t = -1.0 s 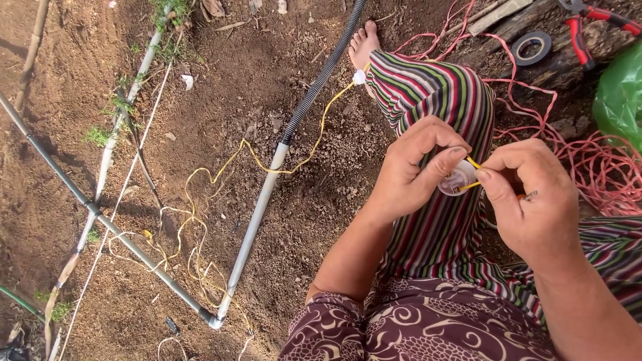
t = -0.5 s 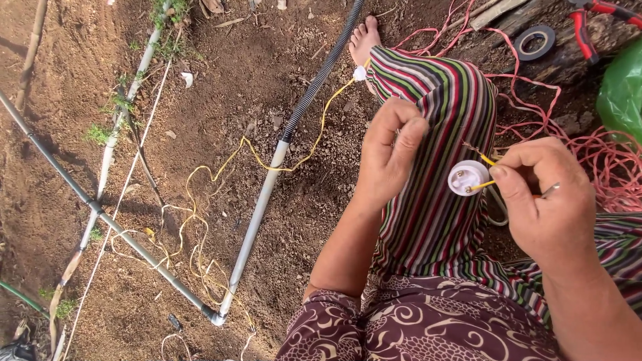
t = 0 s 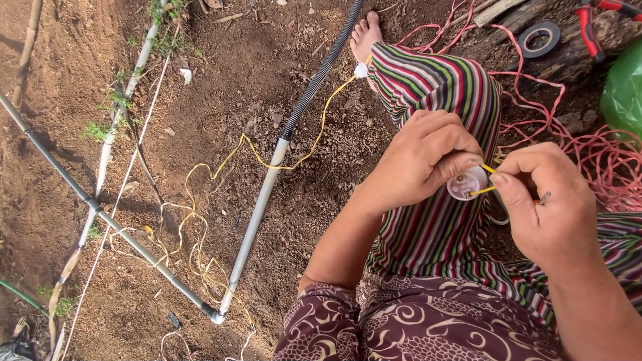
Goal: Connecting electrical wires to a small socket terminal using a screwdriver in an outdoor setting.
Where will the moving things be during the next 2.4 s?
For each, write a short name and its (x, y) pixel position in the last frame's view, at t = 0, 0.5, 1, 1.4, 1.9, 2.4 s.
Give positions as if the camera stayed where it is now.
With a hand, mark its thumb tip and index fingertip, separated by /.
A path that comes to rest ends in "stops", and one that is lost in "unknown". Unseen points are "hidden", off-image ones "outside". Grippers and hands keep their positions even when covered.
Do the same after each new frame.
small white round socket: (466, 183) (467, 190) (476, 190) (480, 193) (480, 195) (488, 195)
yellow electrical wire: (490, 170) (488, 176) (500, 174) (505, 177) (504, 177) (517, 178)
small screwdriver: (544, 199) (540, 203) (560, 202) (561, 206) (561, 205) (576, 204)
left hand: (477, 160)/(471, 156) (479, 156)/(458, 157) (476, 177)/(484, 144) (492, 169)/(487, 158) (496, 163)/(476, 158) (492, 167)/(489, 165)
right hand: (498, 179)/(505, 175) (497, 185)/(505, 179) (511, 183)/(518, 179) (512, 185)/(521, 182) (512, 185)/(522, 182) (523, 185)/(532, 182)

